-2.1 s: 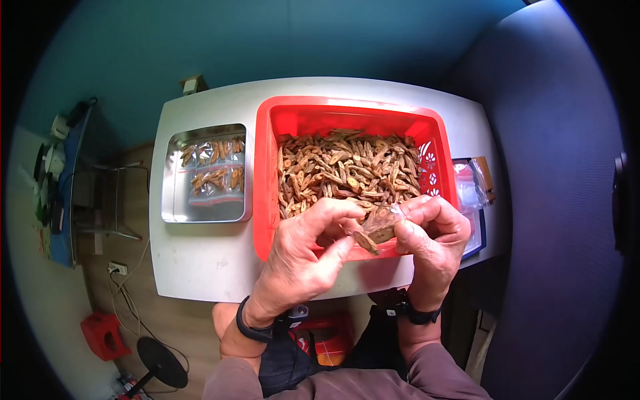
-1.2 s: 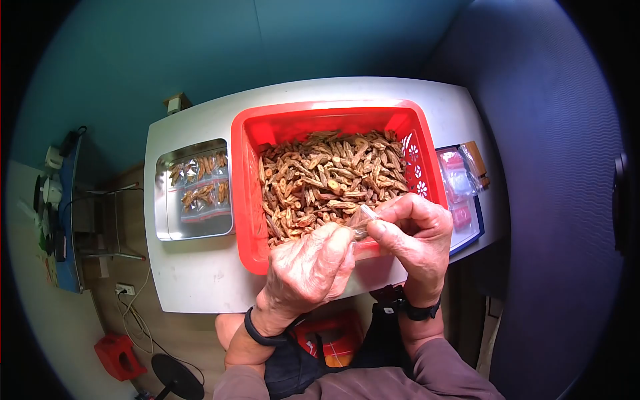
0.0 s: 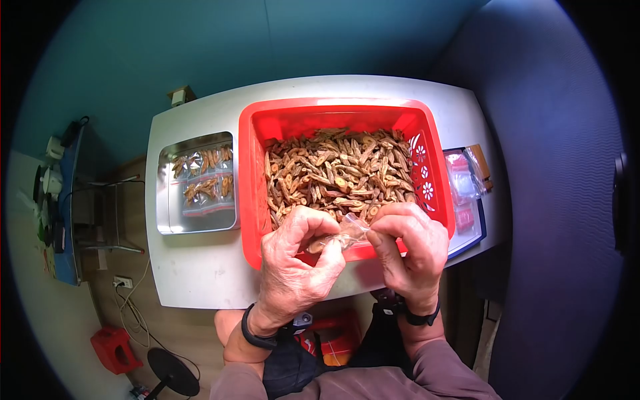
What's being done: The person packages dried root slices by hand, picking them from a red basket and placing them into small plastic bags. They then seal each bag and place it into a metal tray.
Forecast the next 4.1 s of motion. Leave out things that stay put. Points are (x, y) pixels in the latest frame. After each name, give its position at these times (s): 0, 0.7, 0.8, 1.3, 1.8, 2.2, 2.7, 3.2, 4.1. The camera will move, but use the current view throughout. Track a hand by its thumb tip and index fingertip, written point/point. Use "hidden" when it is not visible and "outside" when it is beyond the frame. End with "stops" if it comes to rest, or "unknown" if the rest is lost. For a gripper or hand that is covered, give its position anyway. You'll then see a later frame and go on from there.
small clear zip bag: (346, 233) (349, 224) (354, 226) (350, 228) (350, 229) (348, 226) (350, 231) (354, 230) (361, 225)
flat brown dried root slice: (324, 243) (331, 222) (337, 227) (330, 224) (333, 224) (329, 226) (331, 233) (340, 229) (386, 220)
left hand: (333, 245)/(334, 218) (337, 238)/(333, 200) (337, 243)/(345, 213) (335, 234)/(332, 217) (339, 233)/(338, 219) (336, 234)/(333, 220) (342, 236)/(338, 225) (342, 230)/(339, 220) (339, 230)/(335, 222)
right hand: (366, 230)/(376, 226) (372, 234)/(381, 232) (377, 234)/(385, 232) (372, 238)/(380, 236) (375, 228)/(376, 213) (376, 228)/(382, 201) (372, 229)/(378, 218) (377, 230)/(372, 212) (407, 218)/(413, 206)

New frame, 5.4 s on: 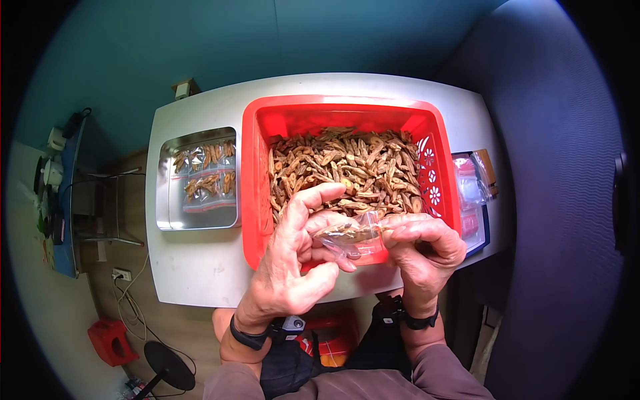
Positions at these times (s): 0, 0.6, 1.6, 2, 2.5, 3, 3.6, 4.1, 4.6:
small clear zip bag: (352, 236) (342, 241) (345, 239) (359, 229) (365, 236) (360, 239) (367, 236) (351, 254) (324, 289)
flat brown dried root slice: (350, 234) (334, 240) (342, 244) (355, 237) (359, 244) (351, 245) (362, 242) (347, 260) (317, 288)
left hand: (343, 254)/(337, 185) (351, 253)/(335, 185) (332, 225)/(319, 172) (346, 248)/(334, 189) (346, 248)/(339, 194) (353, 251)/(353, 211) (331, 237)/(347, 207) (360, 269)/(351, 200) (330, 283)/(326, 258)
right hand: (389, 235)/(395, 233) (368, 244)/(373, 239) (364, 240)/(372, 236) (388, 236)/(399, 232) (383, 241)/(395, 238) (379, 250)/(397, 224) (396, 240)/(422, 217) (373, 262)/(391, 246) (344, 295)/(349, 288)

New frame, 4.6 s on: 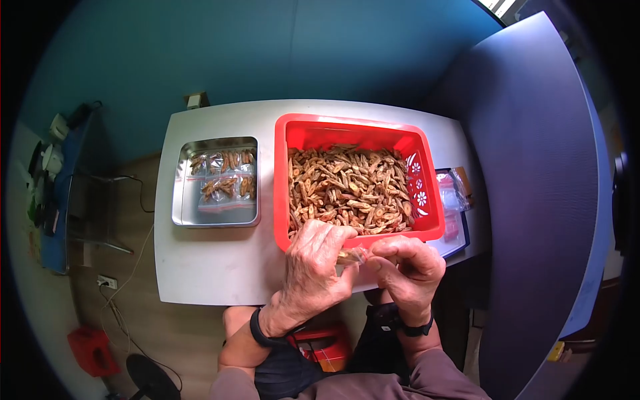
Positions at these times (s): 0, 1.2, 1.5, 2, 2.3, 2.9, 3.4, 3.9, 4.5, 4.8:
small clear zip bag: (351, 258) (326, 256) (326, 253) (328, 247) (327, 245) (337, 232) (353, 209) (343, 213) stops
small oval dried root slice: hidden (358, 192) (359, 191) (367, 179) (378, 186) (398, 189) (380, 202) (375, 215) (377, 214) (371, 217)
left hand: (350, 260)/(351, 234) (335, 251)/(322, 249) (336, 253)/(323, 245) (337, 244)/(324, 240) (338, 245)/(324, 239) (359, 232)/(349, 227) (376, 208)/(371, 197) (362, 211)/(361, 209) (359, 212)/(357, 215) (357, 210)/(353, 215)
right hand: (370, 257)/(375, 248) (354, 196)/(359, 187) (357, 193)/(360, 186) (370, 184)/(369, 174) (380, 190)/(381, 176) (397, 197)/(396, 183) (386, 212)/(385, 199) (373, 224)/(372, 200) (373, 224)/(379, 201) (367, 228)/(373, 203)

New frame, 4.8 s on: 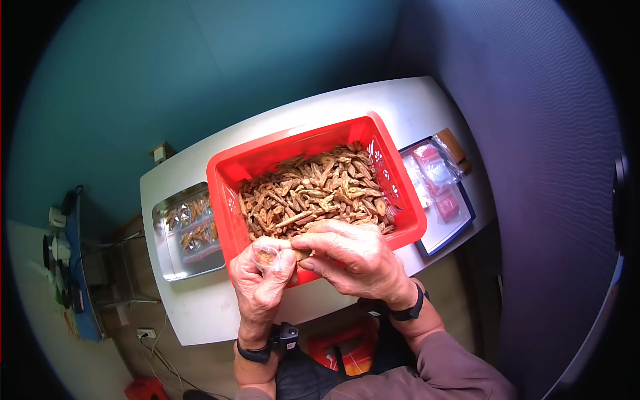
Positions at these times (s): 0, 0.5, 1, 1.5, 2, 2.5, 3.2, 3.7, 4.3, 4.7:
small clear zip bag: (269, 257) (271, 260) (266, 259) (274, 260) (303, 258) (305, 256) (305, 259) stops
small oval dried root slice: (302, 254) (302, 250) (300, 253) (311, 246) (316, 247) (322, 240) (323, 247) (315, 252) (307, 255) (310, 255)
left hand: (288, 249)/(290, 252) (293, 251)/(294, 251) (285, 251)/(290, 254) (306, 259)/(293, 251) (323, 271)/(305, 243) (296, 270)/(304, 250) (298, 267)/(304, 252) (304, 266)/(305, 252) (303, 269)/(302, 249) (304, 265)/(305, 254)
right hand: (305, 264)/(296, 242) (306, 256)/(300, 239) (308, 258)/(297, 237) (316, 250)/(314, 236) (320, 250)/(319, 238) (326, 243)/(329, 234) (328, 249)/(331, 241) (321, 252)/(321, 245) (315, 255)/(313, 247) (320, 258)/(321, 248)

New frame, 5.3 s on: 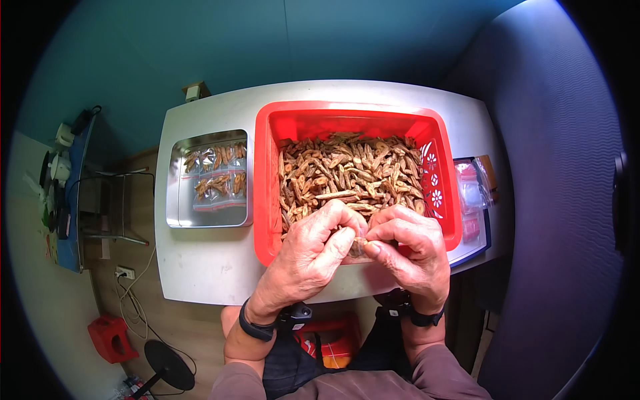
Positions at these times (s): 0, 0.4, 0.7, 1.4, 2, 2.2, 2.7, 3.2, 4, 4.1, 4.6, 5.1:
small clear zip bag: (357, 247) (356, 243) (355, 245) (348, 229) (360, 237) (359, 240) (362, 240) (361, 241) (354, 244) (352, 245) stops
left hand: (350, 232)/(354, 234) (350, 229)/(356, 233) (351, 229)/(358, 231) (341, 214)/(342, 209) (353, 237)/(352, 226) (354, 239)/(353, 231) (356, 236)/(355, 231) (354, 235)/(354, 226) (351, 229)/(343, 199) (350, 227)/(342, 196) (347, 228)/(341, 193) (350, 228)/(339, 191)
right hand: (364, 247)/(372, 236) (361, 244)/(367, 221) (361, 241)/(363, 215) (355, 246)/(365, 224) (378, 236)/(376, 214) (374, 243)/(370, 230) (378, 241)/(375, 232) (368, 249)/(367, 236) (362, 251)/(365, 242) (362, 250)/(363, 241) (363, 246)/(365, 241) (357, 252)/(363, 243)

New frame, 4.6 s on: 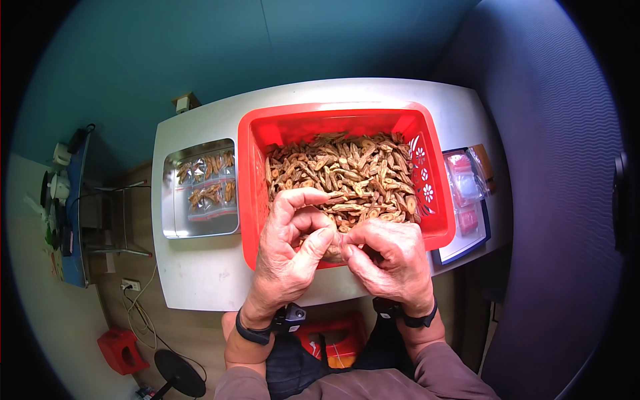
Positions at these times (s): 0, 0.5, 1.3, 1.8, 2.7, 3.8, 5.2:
small clear zip bag: (335, 249) (333, 251) (341, 247) (336, 244) (336, 240) (350, 238) (352, 253)
left hand: (330, 230)/(321, 196) (332, 231)/(319, 194) (338, 235)/(329, 201) (328, 229)/(316, 195) (326, 225)/(305, 193) (342, 239)/(335, 232) (340, 252)/(335, 248)
right hand: (349, 248)/(349, 243) (342, 254)/(347, 245) (353, 243)/(360, 242) (349, 244)/(350, 233) (347, 251)/(353, 236) (361, 234)/(365, 228) (366, 249)/(371, 246)

